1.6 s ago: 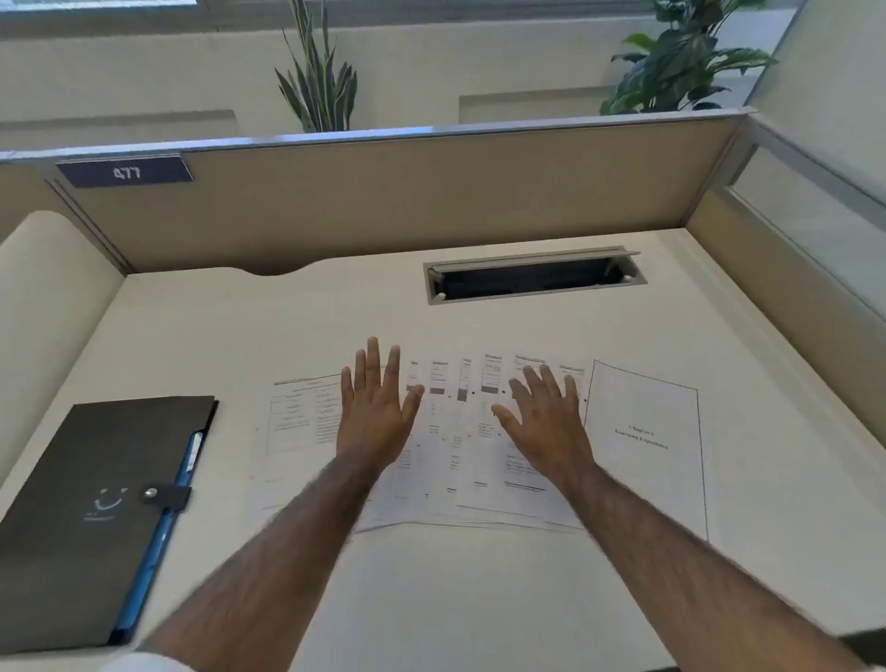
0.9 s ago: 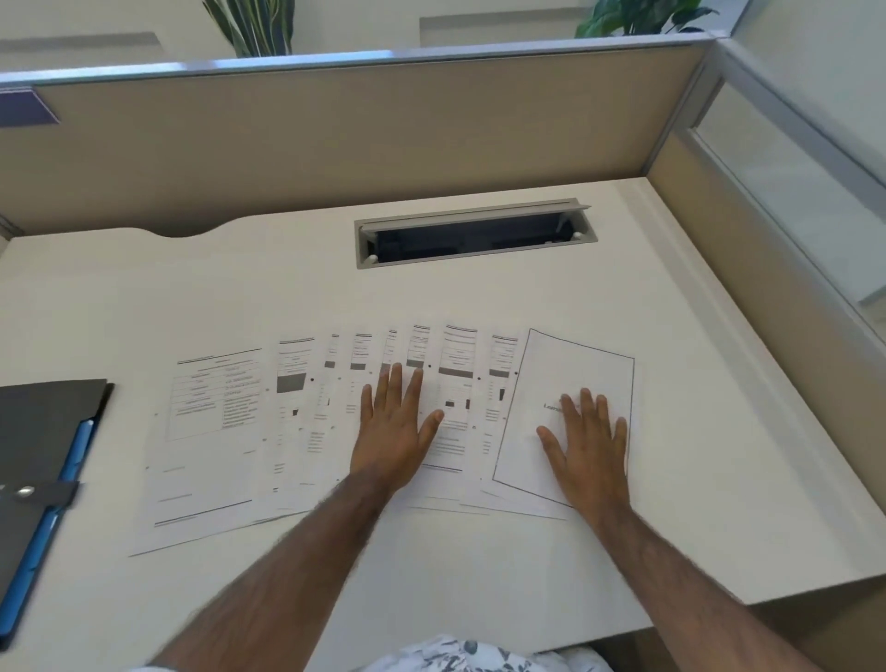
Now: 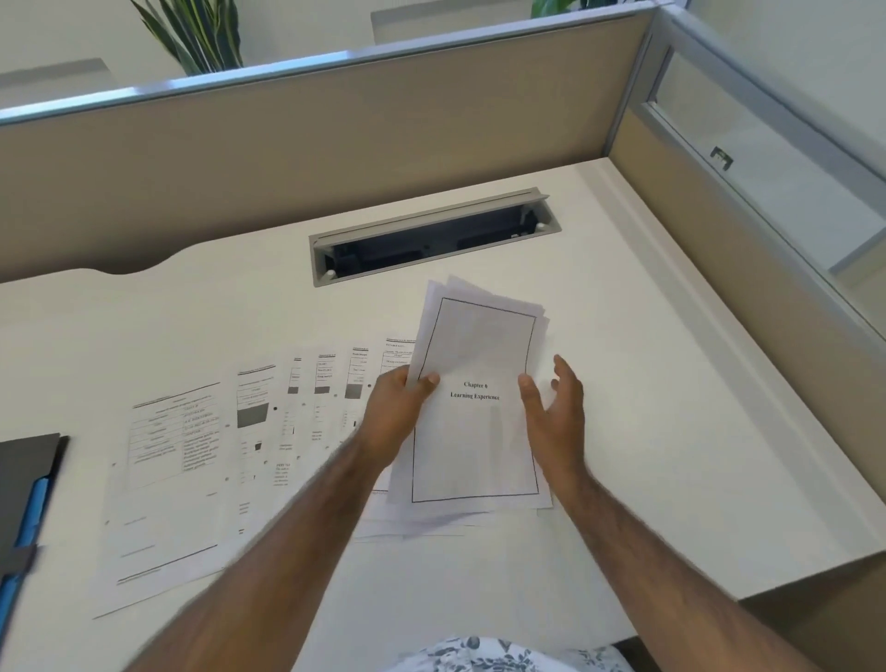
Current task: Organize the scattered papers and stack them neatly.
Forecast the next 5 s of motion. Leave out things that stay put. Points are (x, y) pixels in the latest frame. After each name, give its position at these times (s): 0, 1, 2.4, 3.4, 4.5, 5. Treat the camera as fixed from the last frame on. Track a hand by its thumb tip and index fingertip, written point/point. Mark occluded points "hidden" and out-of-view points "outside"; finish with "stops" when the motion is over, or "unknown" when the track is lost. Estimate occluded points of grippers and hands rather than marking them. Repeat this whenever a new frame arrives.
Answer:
stack of white printed papers: (475, 399) (495, 378) (421, 445) (429, 371) (375, 450) (356, 453)
left hand: (431, 378)/(437, 381) (437, 384)/(439, 390) (372, 402)/(367, 402) (375, 361)/(383, 354) (322, 413)/(315, 402) (151, 477)/(102, 489)
right hand: (524, 379)/(553, 362) (547, 382)/(549, 374) (468, 401)/(480, 386) (498, 364)/(489, 339) (446, 426)/(440, 426) (419, 421)/(425, 423)

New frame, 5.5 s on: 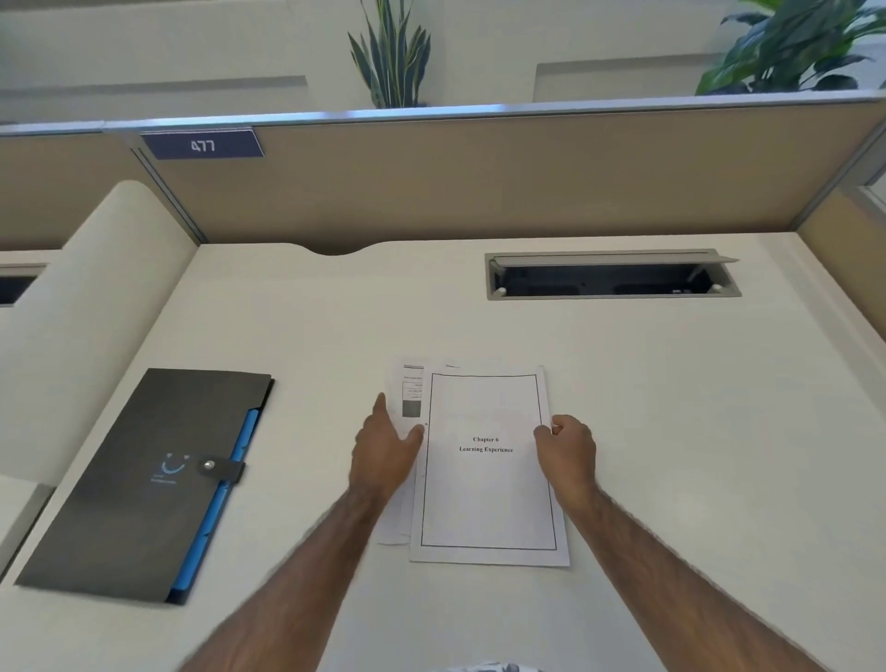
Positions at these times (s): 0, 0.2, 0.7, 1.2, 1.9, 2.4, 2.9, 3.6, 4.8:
stack of white printed papers: (485, 460) (482, 461) (490, 463) (495, 460) (516, 335) (513, 394) (491, 330) (490, 365) (524, 432)
left hand: (421, 427)/(380, 399) (431, 426)/(385, 406) (436, 414)/(425, 425) (442, 433)/(451, 429) (458, 353)/(465, 338) (466, 371)/(471, 362) (408, 314)/(412, 295) (412, 359)/(424, 353) (463, 393)/(487, 397)
right hand: (544, 438)/(558, 440) (542, 439)/(555, 440) (538, 431)/(545, 422) (534, 434)/(557, 415) (580, 351)/(582, 328) (574, 373)/(582, 352) (570, 430)/(562, 418) (574, 393)/(579, 380) (584, 408)/(575, 396)

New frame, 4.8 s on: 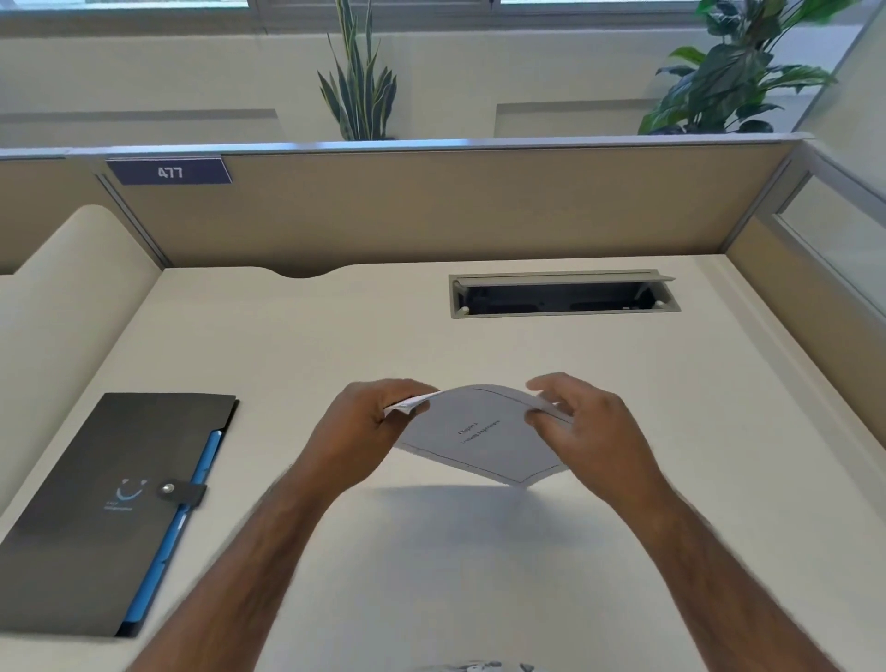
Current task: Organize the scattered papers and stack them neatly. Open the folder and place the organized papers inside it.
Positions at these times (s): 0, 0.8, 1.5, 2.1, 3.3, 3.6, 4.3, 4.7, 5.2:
stack of white printed papers: (478, 432) (397, 403) (390, 424) (327, 460) (129, 478) stops
black expanding folder with blue dividers: (113, 500) (113, 500) (113, 500) (113, 500) (96, 501) (125, 493) (165, 464) (95, 457) (107, 462)
left hand: (421, 399)/(443, 401) (393, 406)/(405, 391) (400, 434)/(404, 435) (359, 454)/(347, 469) (111, 497)/(56, 496) (148, 489)/(100, 482) (184, 459)/(172, 465) (161, 400)/(176, 389) (97, 431)/(120, 393)
right hand: (532, 409)/(524, 398) (511, 410)/(503, 385) (498, 451)/(488, 447) (451, 466)/(458, 459) (241, 496)/(260, 474) (232, 502)/(248, 492) (230, 425)/(238, 413) (190, 373)/(183, 378) (259, 378)/(239, 384)

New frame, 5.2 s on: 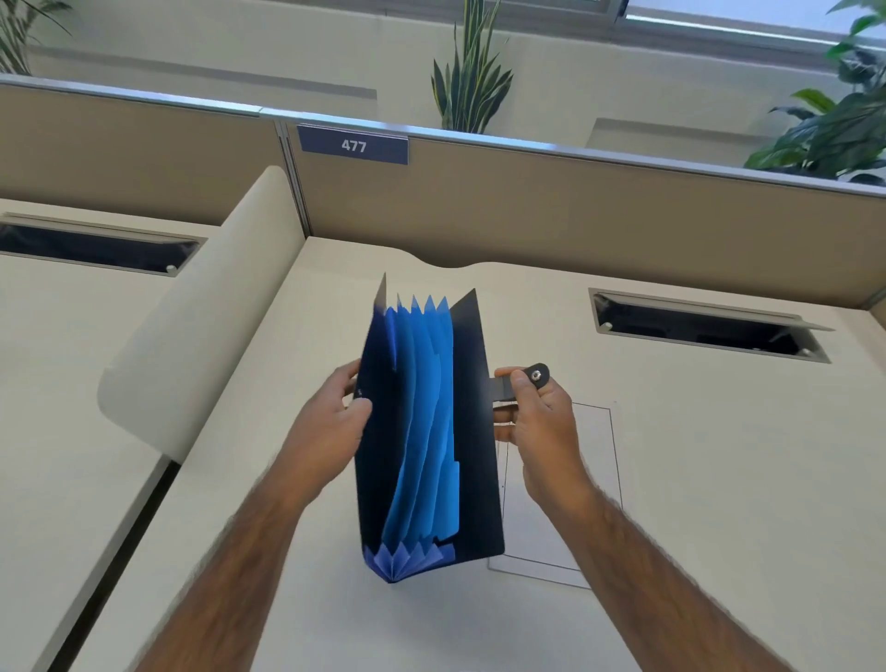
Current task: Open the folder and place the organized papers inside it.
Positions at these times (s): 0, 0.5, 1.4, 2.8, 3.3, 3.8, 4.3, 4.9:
stack of white printed papers: (588, 464) (588, 464) (588, 464) (588, 464) (588, 464) (581, 459) (566, 471) (649, 274)
black expanding folder with blue dividers: (426, 436) (420, 439) (440, 441) (455, 443) (451, 444) (437, 436) stops
left hand: (360, 399)/(372, 363) (317, 411)/(336, 357) (352, 414)/(349, 418) (397, 426)/(431, 360) (396, 419)/(424, 379) (385, 416)/(407, 376) (381, 413)/(392, 342) (389, 410)/(381, 350)
right hand: (521, 373)/(499, 375) (544, 378)/(522, 378) (557, 378)/(538, 377) (547, 377)/(531, 372) (587, 455)/(609, 411) (587, 456)/(595, 398) (604, 459)/(616, 465) (760, 196)/(744, 196)

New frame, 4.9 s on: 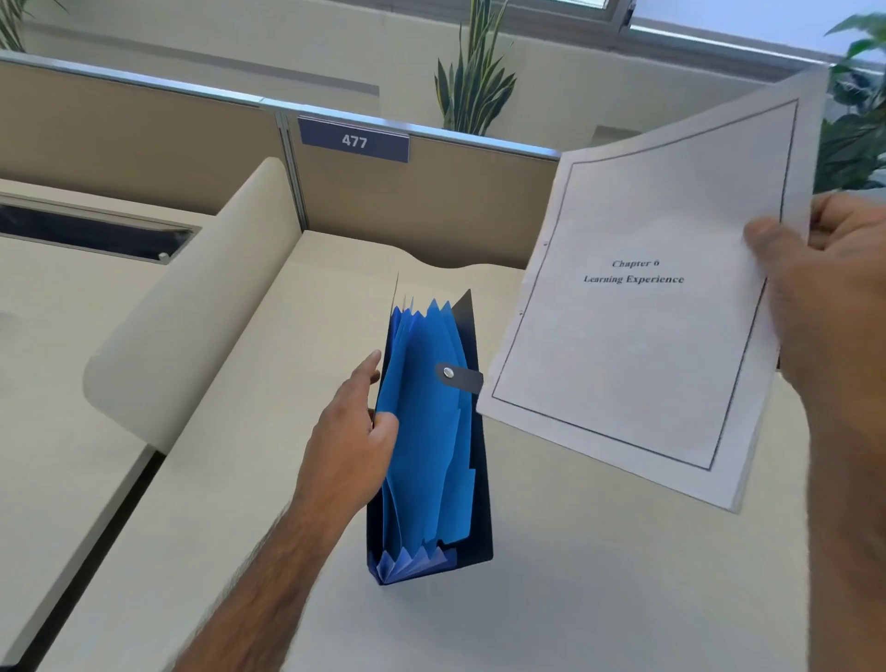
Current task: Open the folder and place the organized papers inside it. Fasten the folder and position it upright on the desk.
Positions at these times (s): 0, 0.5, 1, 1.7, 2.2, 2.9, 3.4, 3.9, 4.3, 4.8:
stack of white printed papers: (644, 284) (434, 414) (392, 426) (393, 430) (404, 426) hidden hidden hidden hidden hidden
black expanding folder with blue dividers: (426, 436) (400, 443) (427, 442) (428, 439) (421, 441) (424, 463) stops
left hand: (380, 409)/(375, 348) (378, 409)/(374, 348) (380, 407)/(378, 352) (367, 400)/(375, 384) (370, 389)/(372, 413) (441, 506)/(422, 462) (441, 510)/(415, 466) (441, 506)/(416, 463) (440, 506)/(416, 462) (381, 493)/(353, 467)
right hand: (755, 212)/(739, 212) (531, 297)/(539, 316) (438, 345)/(449, 361) (497, 365)/(497, 370) (510, 391)/(494, 391) (518, 457)/(511, 448) (475, 481)/(481, 445) (465, 489)/(482, 447) (463, 492)/(479, 447) (481, 507)/(500, 502)

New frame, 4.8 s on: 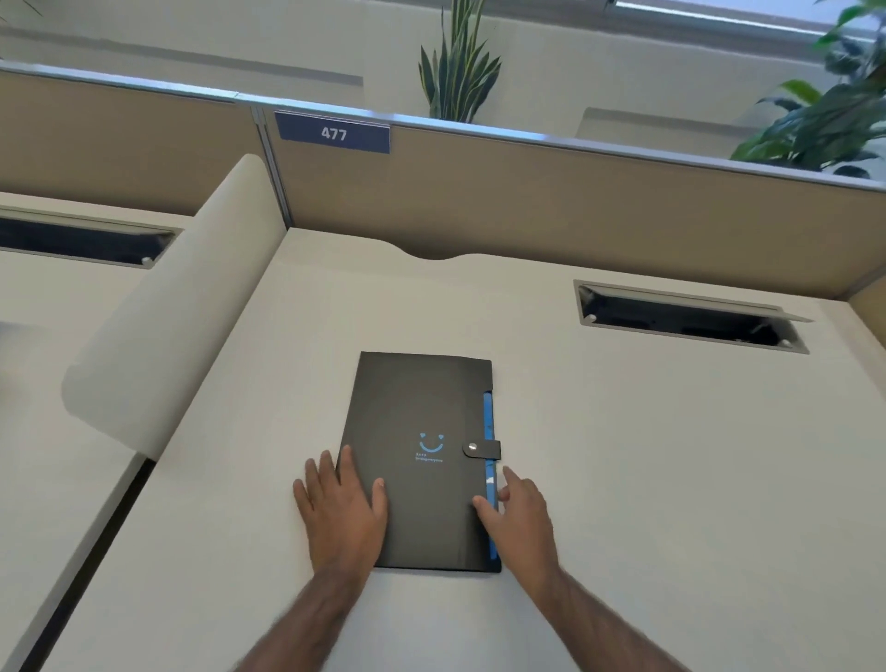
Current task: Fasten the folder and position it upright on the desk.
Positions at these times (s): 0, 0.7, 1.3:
black expanding folder with blue dividers: (421, 457) (488, 372) (511, 317)
left hand: (374, 490)/(345, 466) (443, 388)/(448, 375) (469, 328)/(472, 324)
right hand: (475, 499)/(494, 493) (544, 419)/(549, 380) (560, 355)/(562, 343)

